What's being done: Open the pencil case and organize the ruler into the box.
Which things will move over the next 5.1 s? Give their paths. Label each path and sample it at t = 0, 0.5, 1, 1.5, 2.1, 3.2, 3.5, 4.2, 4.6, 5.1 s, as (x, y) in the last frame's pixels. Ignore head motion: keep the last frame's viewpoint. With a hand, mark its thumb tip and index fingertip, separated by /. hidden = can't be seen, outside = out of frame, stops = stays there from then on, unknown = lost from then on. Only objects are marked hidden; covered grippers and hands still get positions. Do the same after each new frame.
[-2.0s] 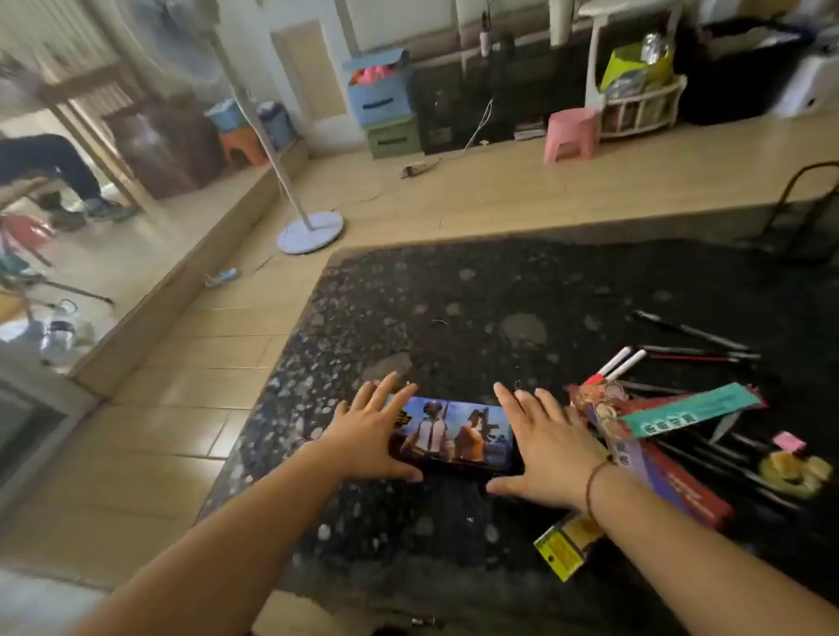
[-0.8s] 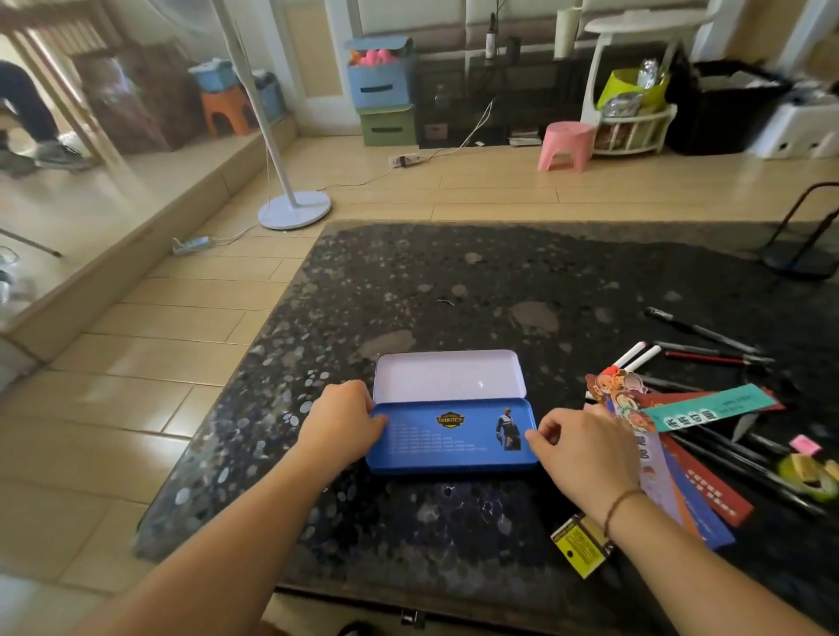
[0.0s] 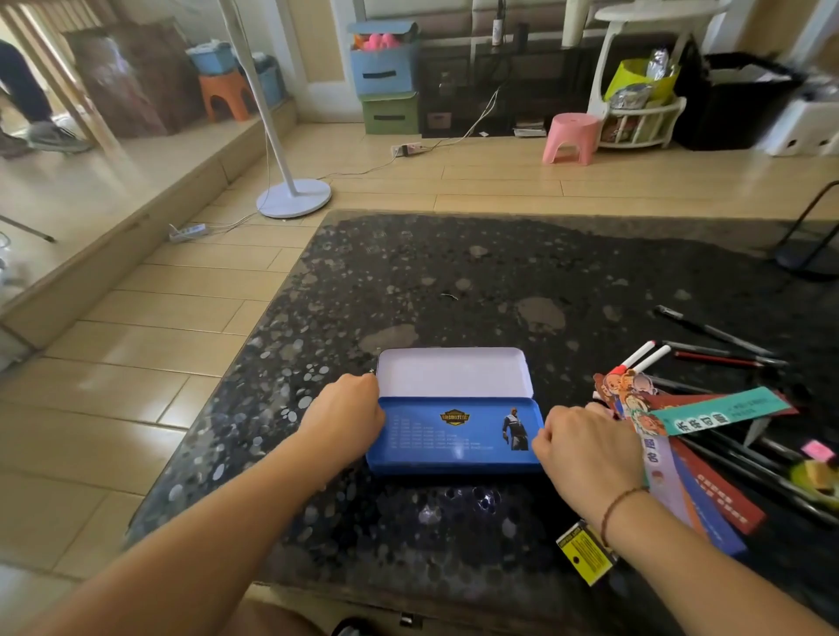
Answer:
blue printed inner tray: (455, 433) (456, 411) (448, 322) stops
teal paper ruler: (718, 412) (718, 412) (718, 412) (695, 416) (667, 529) (654, 585) outside hidden hidden hidden
dark red paper ruler: (675, 400) (675, 400) (675, 400) (675, 400) (675, 400) (596, 521) (588, 524) (653, 622) (627, 626) (660, 609)
lavender paper ruler: (655, 462) (655, 462) (655, 462) (655, 462) (655, 462) (683, 470) (667, 469) (628, 498) (614, 510) (618, 499)
orange paper ruler: (696, 523) (696, 523) (696, 523) (696, 523) (696, 523) (696, 523) (696, 523) (696, 523) (674, 458) (670, 455)
left hand: (361, 398)/(359, 405) (366, 375)/(365, 380) (394, 317)/(382, 323) (505, 368)/(501, 343) (643, 411)/(670, 421) (587, 423)/(641, 438) (559, 418)/(616, 429) (595, 421)/(640, 432) (574, 404)/(626, 448) (574, 402)/(639, 426)
right hand: (541, 416)/(550, 431) (541, 404)/(546, 415) (515, 326)/(514, 333) (712, 429)/(686, 395) (681, 478)/(685, 478) (671, 452)/(694, 471) (645, 464)/(687, 462) (626, 499)/(637, 492) (650, 461)/(688, 451) (653, 452)/(674, 429)

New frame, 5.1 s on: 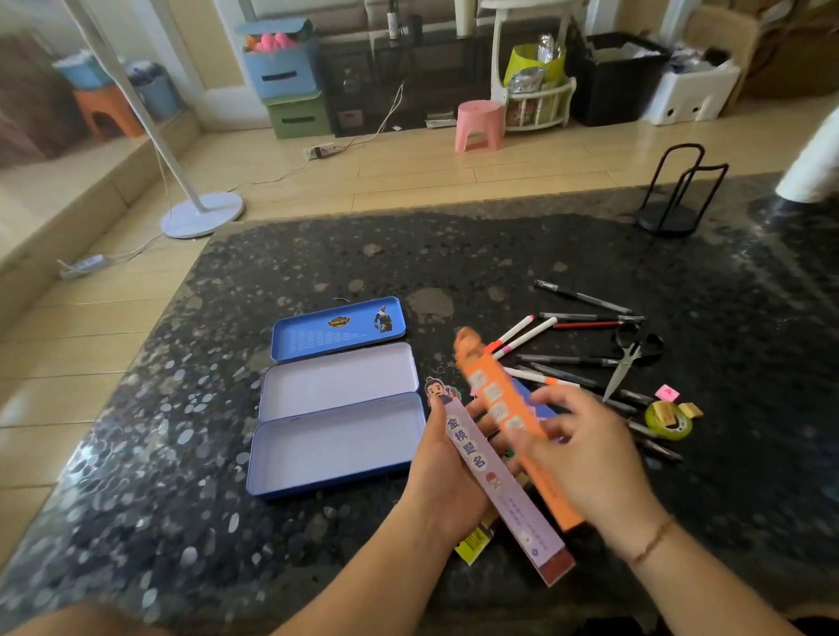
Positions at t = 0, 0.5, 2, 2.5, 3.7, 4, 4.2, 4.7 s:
orange paper ruler: (516, 426) (482, 476) hidden hidden hidden hidden hidden hidden
blue paper ruler: (531, 400) (539, 416) (485, 482) (510, 513) hidden hidden hidden hidden
red paper ruler: hidden hidden (543, 412) (480, 446) (325, 425) (333, 421) (328, 431) (341, 430)
left hand: (442, 390)/(506, 401) (426, 388)/(474, 400) (453, 401)/(490, 407) (448, 386)/(491, 391) (257, 390)/(279, 379) (251, 415)/(256, 399) (267, 427)/(272, 412) (293, 441)/(286, 410)
right hand: (507, 426)/(522, 401) (540, 431)/(561, 410) (546, 442)/(570, 421) (494, 469)/(497, 445) (358, 444)/(371, 420) (369, 428)/(376, 409) (363, 444)/(364, 420) (380, 430)/(391, 401)

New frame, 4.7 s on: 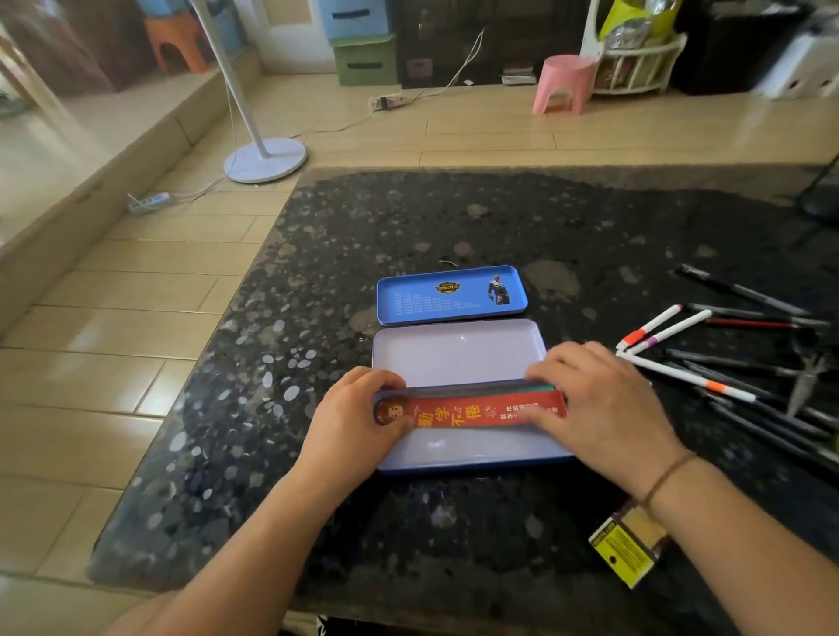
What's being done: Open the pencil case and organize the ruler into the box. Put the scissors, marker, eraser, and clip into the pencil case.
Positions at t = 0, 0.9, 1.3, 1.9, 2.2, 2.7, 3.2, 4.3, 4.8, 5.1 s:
red paper ruler: (469, 412) (471, 407) (565, 414) stops
black-handled scissors: (809, 374) (809, 374) (809, 374) (811, 366) (802, 354) (559, 416) (444, 422) (520, 428) (495, 437) (495, 437)
white marker with orange band: (686, 376) (686, 376) (686, 376) (686, 376) (686, 376) (686, 376) (686, 376) (686, 376) (682, 365) (539, 411)
left hand: (412, 416)/(405, 381) (419, 422)/(408, 382) (421, 408)/(396, 369) (704, 402)/(704, 387) (745, 409)/(755, 367) (579, 427)/(553, 410) (440, 428)/(438, 410) (578, 456)/(552, 393) (506, 456)/(481, 425) (491, 485)/(488, 442)
right hand: (517, 419)/(529, 387) (516, 405)/(539, 379) (651, 354)/(647, 346) (817, 386)/(807, 389) (812, 377)/(834, 418) (603, 422)/(603, 426) (494, 429)/(497, 420) (797, 421)/(789, 403) (734, 387)/(730, 374) (601, 402)/(601, 393)

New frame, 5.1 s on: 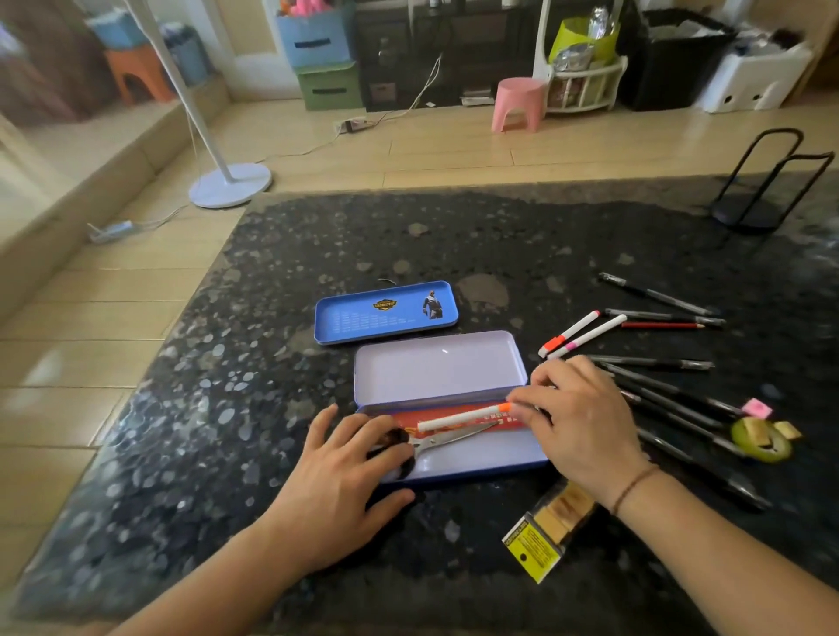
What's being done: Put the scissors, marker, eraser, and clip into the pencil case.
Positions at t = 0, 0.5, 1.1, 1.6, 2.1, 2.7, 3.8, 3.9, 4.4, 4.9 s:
white marker with purple band: (587, 337) (587, 337) (553, 335) (424, 410) (465, 401) stops
white marker with red cap: (569, 333) (569, 333) (569, 333) (569, 333) (558, 338) (459, 425) stops
eraser pack with yellow label: (551, 527) (551, 527) (551, 527) (551, 527) (551, 527) (551, 527) (551, 527) (551, 527) (544, 516) (437, 457)
left hand: (409, 493)/(410, 452) (415, 478)/(416, 442) (420, 432)/(417, 425) (408, 423)/(397, 423) (430, 422)/(428, 410) (368, 420)/(376, 393) (478, 477)/(461, 378) (480, 471)/(463, 373) (419, 447)/(423, 385) (391, 441)/(403, 416)
right hand: (514, 406)/(515, 398) (557, 368)/(548, 358) (570, 327)/(562, 328) (441, 407)/(443, 407) (572, 331)/(545, 310) (468, 427)/(465, 412) (688, 447)/(688, 416) (634, 499)/(613, 448) (566, 498)/(545, 490) (461, 434)/(443, 424)

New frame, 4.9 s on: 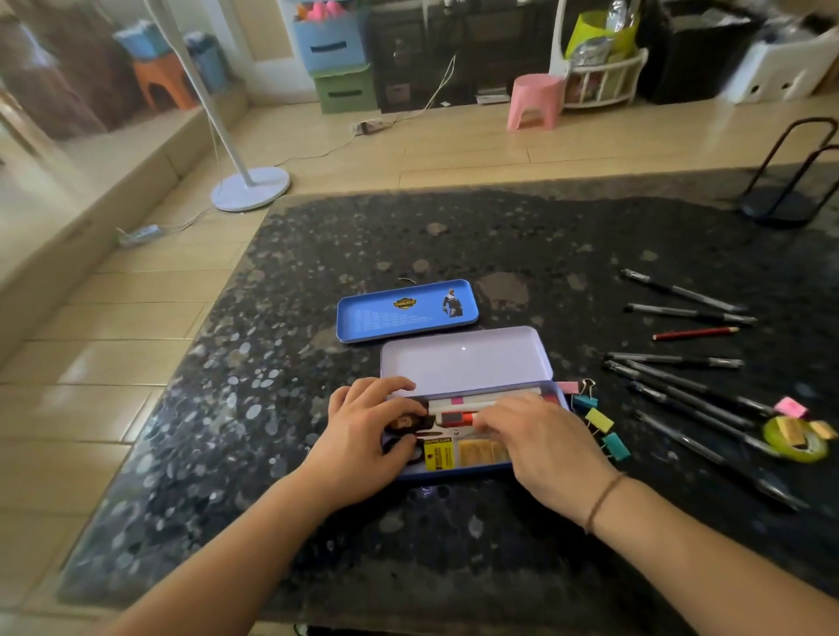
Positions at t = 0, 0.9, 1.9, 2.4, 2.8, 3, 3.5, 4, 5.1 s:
eraser pack with yellow label: (461, 454) (507, 457) stops
yellow binder clip: (599, 421) (599, 421) (607, 425) (611, 427) (556, 377) (532, 407) (553, 411) stops
teal binder clip: (615, 447) (615, 447) (615, 447) (615, 447) (614, 446) (606, 452) (615, 450) (565, 422) (559, 451)
left hand: (415, 437)/(426, 413) (497, 434)/(497, 418) (710, 495)/(714, 460) (605, 425)/(618, 403) (563, 373)/(559, 367) (538, 393)/(532, 390) (565, 396)/(557, 387) (525, 396)/(528, 384) (545, 399)/(545, 375)
right hand: (485, 432)/(466, 421) (676, 439)/(664, 419) (793, 426)/(792, 410) (650, 469)/(646, 441) (613, 464)/(621, 444) (614, 460)/(619, 446) (625, 454)/(623, 441) (578, 433)/(566, 406) (596, 398)/(599, 395)

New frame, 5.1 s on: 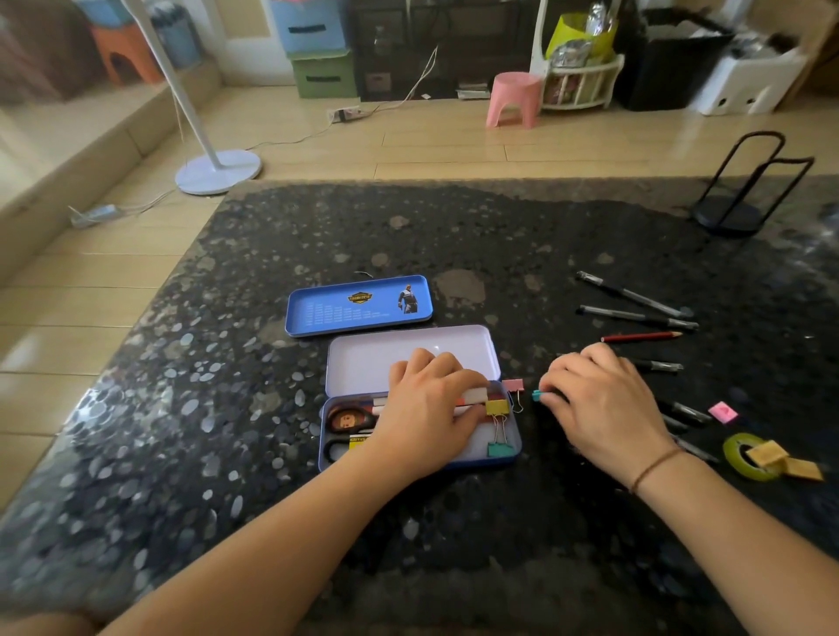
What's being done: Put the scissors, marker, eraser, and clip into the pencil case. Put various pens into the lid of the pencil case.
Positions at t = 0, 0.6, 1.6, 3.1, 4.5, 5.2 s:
blue printed inner tray: (359, 304) (359, 304) (359, 304) (360, 305) (424, 441) (441, 480)
teal binder clip: (537, 395) (457, 439) hidden (425, 403) stops
pink binder clip: (513, 386) (513, 386) (449, 445) (400, 418) stops
black gel pen: (679, 489) (679, 489) (679, 489) (679, 489) (679, 489) (467, 449)
left hand: (488, 400)/(491, 376) (447, 409)/(450, 395) (419, 422)/(420, 403) (316, 339)/(297, 308) (367, 496)/(345, 406) (398, 535)/(404, 480)
right hand: (540, 399)/(544, 396) (468, 420)/(470, 420) (456, 435)/(436, 424) (424, 316)/(430, 294) (506, 480)/(518, 447) (480, 468)/(477, 458)

